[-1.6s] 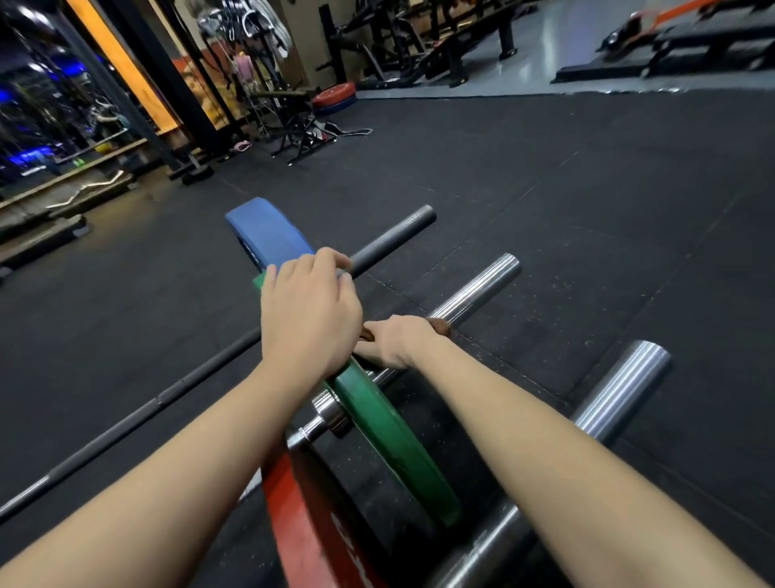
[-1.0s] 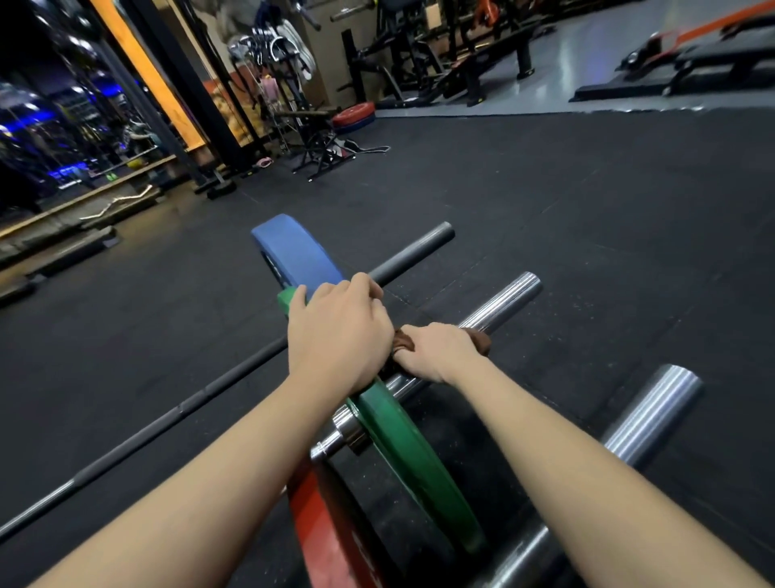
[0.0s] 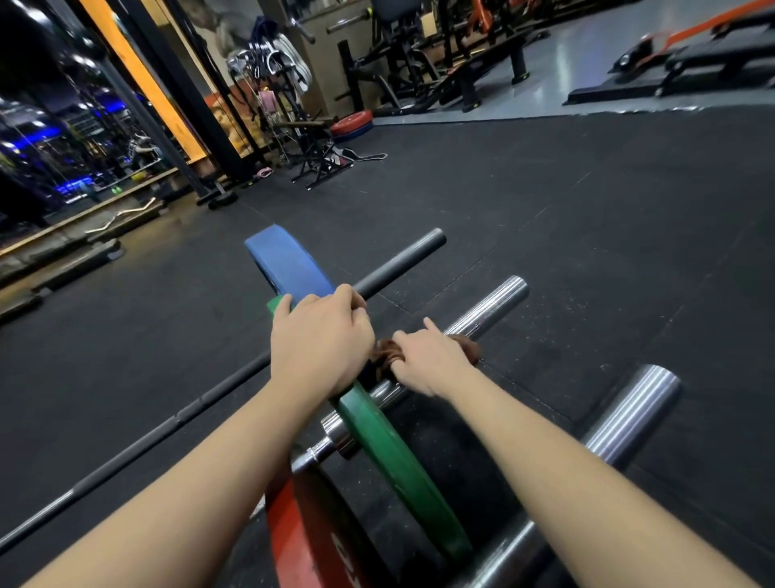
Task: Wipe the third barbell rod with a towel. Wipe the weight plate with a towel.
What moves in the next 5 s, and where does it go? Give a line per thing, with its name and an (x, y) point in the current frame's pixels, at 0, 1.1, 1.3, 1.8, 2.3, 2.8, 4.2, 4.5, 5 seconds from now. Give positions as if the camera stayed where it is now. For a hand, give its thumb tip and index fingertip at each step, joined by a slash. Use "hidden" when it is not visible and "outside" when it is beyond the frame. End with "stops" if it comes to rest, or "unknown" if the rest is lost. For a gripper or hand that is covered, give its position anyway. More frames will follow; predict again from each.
brown towel: (390, 354) (515, 292) (502, 318) (470, 319) hidden hidden outside outside outside
left hand: (349, 301)/(357, 305) (361, 307)/(361, 322) (365, 311)/(358, 334) (378, 314)/(375, 313) unknown
right hand: (401, 355)/(406, 350) (520, 299)/(531, 288) (518, 306)/(525, 300) (488, 289)/(498, 285) unknown

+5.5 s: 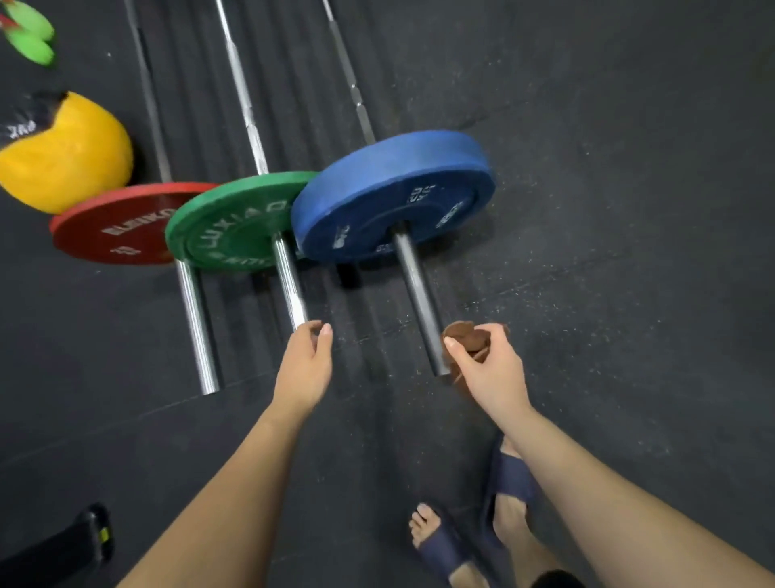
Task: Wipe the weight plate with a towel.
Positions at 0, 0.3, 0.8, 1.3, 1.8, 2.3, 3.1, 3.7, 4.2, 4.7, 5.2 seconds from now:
brown towel: (467, 343) (425, 325) (419, 323) (413, 314) (414, 314) (394, 245) (382, 247) (399, 271) (407, 308) (403, 307) (412, 339)
left hand: (326, 326)/(322, 324) (367, 309)/(356, 294) (330, 314)/(304, 297) (328, 313)/(304, 296) (330, 311)/(304, 294) (328, 311)/(299, 295) (329, 311)/(297, 295) (324, 311)/(294, 294) (325, 312)/(297, 296) (321, 311)/(291, 294) (326, 312)/(298, 295)
right hand: (449, 341)/(468, 337) (409, 337)/(436, 317) (408, 335)/(432, 318) (405, 326)/(426, 313) (406, 327)/(426, 310) (386, 254)/(404, 241) (388, 254)/(394, 235) (387, 292)/(410, 251) (401, 319)/(419, 302) (391, 315)/(410, 302) (403, 342)/(419, 330)

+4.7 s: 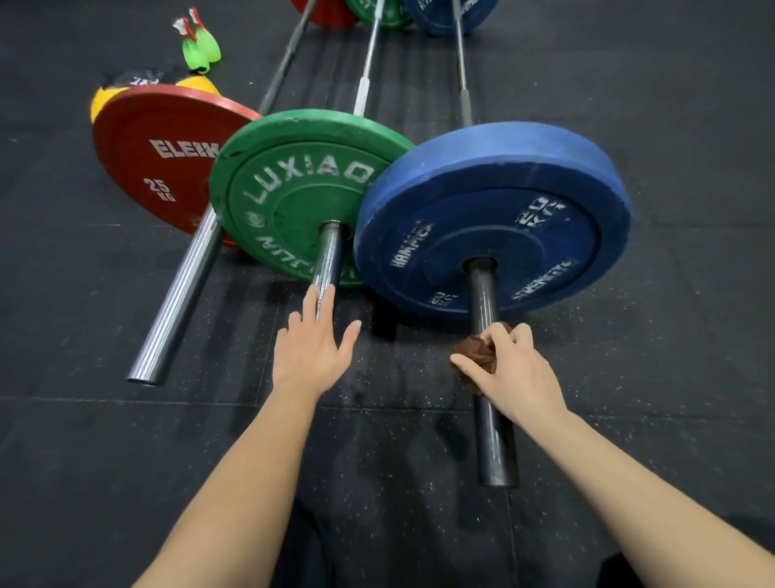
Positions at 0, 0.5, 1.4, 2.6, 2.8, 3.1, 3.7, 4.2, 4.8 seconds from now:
brown towel: (475, 354) (475, 405) (484, 427) (539, 406) (523, 432) (515, 446) (521, 445) (514, 436) (508, 403)
left hand: (353, 324)/(324, 289) (359, 327)/(331, 295) (361, 330)/(335, 298) (358, 329)/(333, 302) (354, 326)/(329, 301) (354, 326)/(328, 299) (359, 327)/(329, 296) (361, 329)/(332, 289) (359, 326)/(337, 287)
right hand: (455, 359)/(486, 352) (459, 405)/(490, 396) (469, 425)/(497, 420) (536, 349)/(531, 369) (519, 390)/(506, 409) (518, 381)/(481, 418) (515, 368)/(478, 410) (502, 351)/(469, 393) (497, 330)/(470, 380)

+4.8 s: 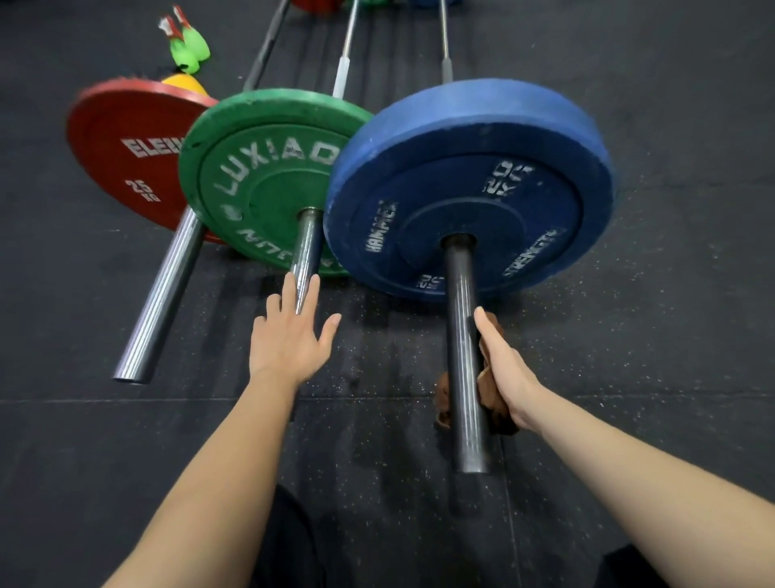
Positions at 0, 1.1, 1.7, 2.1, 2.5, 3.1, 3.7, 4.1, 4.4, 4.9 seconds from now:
brown towel: (488, 386) (484, 359) (488, 366) (479, 292) (482, 296) (495, 405) (511, 396) (490, 255) (483, 234) (482, 251)
right hand: (470, 310)/(452, 363) (473, 283)/(445, 338) (492, 297)/(450, 349) (508, 234)/(438, 267) (505, 247)/(436, 279) (498, 334)/(473, 366) (507, 324)/(502, 355) (482, 238)/(477, 256) (470, 225)/(475, 232) (475, 235)/(484, 236)

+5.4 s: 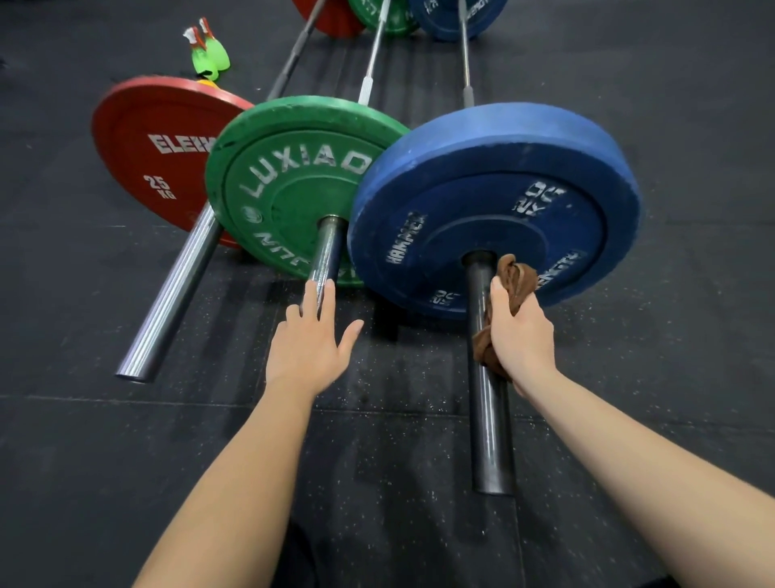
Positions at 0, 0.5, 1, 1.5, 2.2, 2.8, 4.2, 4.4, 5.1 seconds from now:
brown towel: (510, 291) (507, 255) (511, 307) (511, 293) (506, 302) (510, 306) (507, 333) (509, 343) (525, 326)
right hand: (503, 280)/(506, 285) (496, 245)/(503, 256) (500, 298)/(501, 299) (503, 285)/(498, 300) (496, 298)/(490, 302) (502, 296)/(503, 325) (498, 312)/(495, 333) (500, 329)/(496, 356) (511, 319)/(535, 322)

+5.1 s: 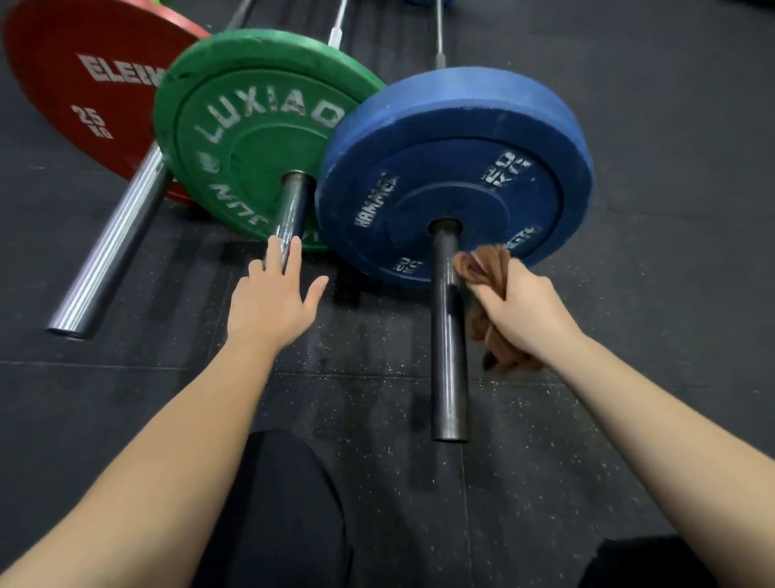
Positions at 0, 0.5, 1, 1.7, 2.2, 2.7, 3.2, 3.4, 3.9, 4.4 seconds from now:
brown towel: (487, 289) (406, 258) (420, 257) (416, 260) (415, 277) (420, 306) (420, 273) (418, 278) (420, 340) (475, 349)
right hand: (476, 281)/(496, 285) (398, 262)/(424, 254) (412, 278)/(432, 267) (418, 271)/(410, 271) (427, 283)/(409, 282) (431, 316)/(416, 309) (434, 284)/(408, 258) (432, 295)/(414, 288) (425, 349)/(406, 344) (428, 427)/(413, 442)

